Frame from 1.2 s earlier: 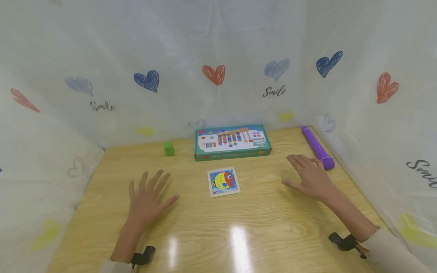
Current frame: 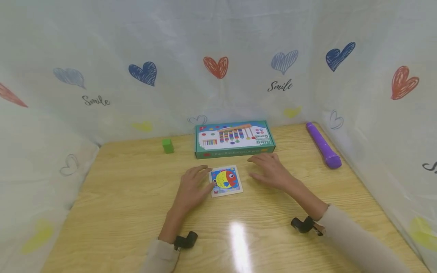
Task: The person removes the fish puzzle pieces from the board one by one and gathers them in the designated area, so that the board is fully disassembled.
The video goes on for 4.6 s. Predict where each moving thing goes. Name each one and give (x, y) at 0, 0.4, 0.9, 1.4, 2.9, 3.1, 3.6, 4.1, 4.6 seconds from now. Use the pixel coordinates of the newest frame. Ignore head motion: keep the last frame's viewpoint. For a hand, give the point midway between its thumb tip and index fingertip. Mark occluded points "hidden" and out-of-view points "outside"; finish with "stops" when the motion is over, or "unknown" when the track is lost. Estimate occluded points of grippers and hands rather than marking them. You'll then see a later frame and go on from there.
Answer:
blue and red corner puzzle piece: (231, 172) (231, 172) (231, 172) (231, 172) (232, 172) (233, 171) (233, 171) (241, 169) (252, 167)
left hand: (210, 178) (216, 180) (226, 183) (226, 185) stops
right hand: (248, 169) (244, 171) (238, 170) (232, 172) (229, 171) (228, 170) (231, 169) (240, 168) (252, 166)

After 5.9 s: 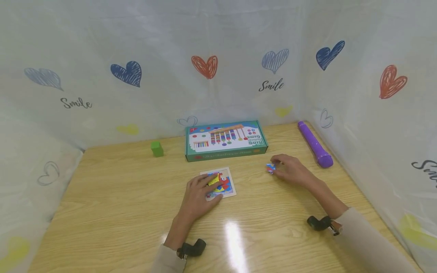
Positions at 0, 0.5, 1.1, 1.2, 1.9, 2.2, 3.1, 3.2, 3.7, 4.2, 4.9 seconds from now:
right hand: (272, 167) (278, 167) (280, 166) (281, 166) (260, 165) (247, 168) (226, 171) (224, 171) (218, 173) stops

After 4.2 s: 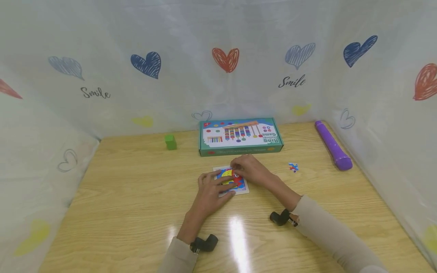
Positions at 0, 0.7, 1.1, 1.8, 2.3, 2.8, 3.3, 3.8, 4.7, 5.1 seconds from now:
yellow, red and blue edge puzzle piece: (229, 172) (230, 171) (235, 168) (253, 165) (261, 165) (270, 165) (277, 165) stops
right hand: (230, 171) (231, 170) (238, 168) (256, 167) (265, 166) (274, 165) (282, 165) (285, 166) (283, 165) (276, 166)

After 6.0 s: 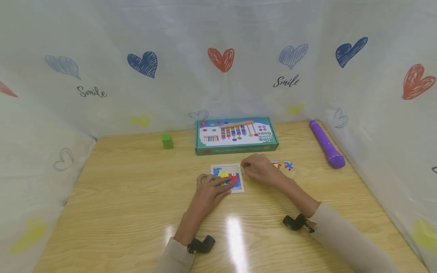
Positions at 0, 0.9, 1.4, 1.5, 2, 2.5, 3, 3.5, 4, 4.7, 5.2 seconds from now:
blue and yellow corner puzzle piece: (218, 171) (218, 171) (218, 172) (217, 172) (218, 172) (219, 169) (229, 165) (240, 164) (250, 163) (257, 164) (260, 164)
right hand: (242, 169) (221, 172) (218, 172) (217, 172) (218, 172) (220, 169) (230, 167) (242, 166) (252, 164) (260, 164) (263, 165)

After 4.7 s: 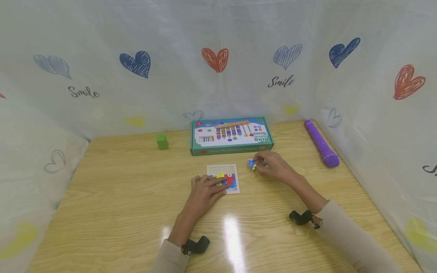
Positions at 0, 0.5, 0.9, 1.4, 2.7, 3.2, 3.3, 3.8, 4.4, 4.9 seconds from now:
right hand: (255, 164) (258, 165) (259, 166) (259, 167) (246, 169) (235, 174) (234, 174) stops

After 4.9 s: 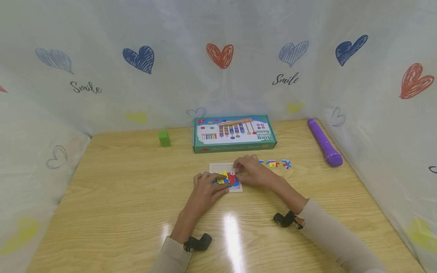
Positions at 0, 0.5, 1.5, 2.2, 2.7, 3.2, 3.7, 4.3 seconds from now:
red fish-face puzzle piece: (233, 176) (233, 175) (232, 172) (232, 172) (240, 170) (254, 170) (266, 170) (275, 170)
right hand: (234, 174) (232, 173) (231, 173) (232, 172) (240, 171) (254, 172) (267, 173) (277, 172)

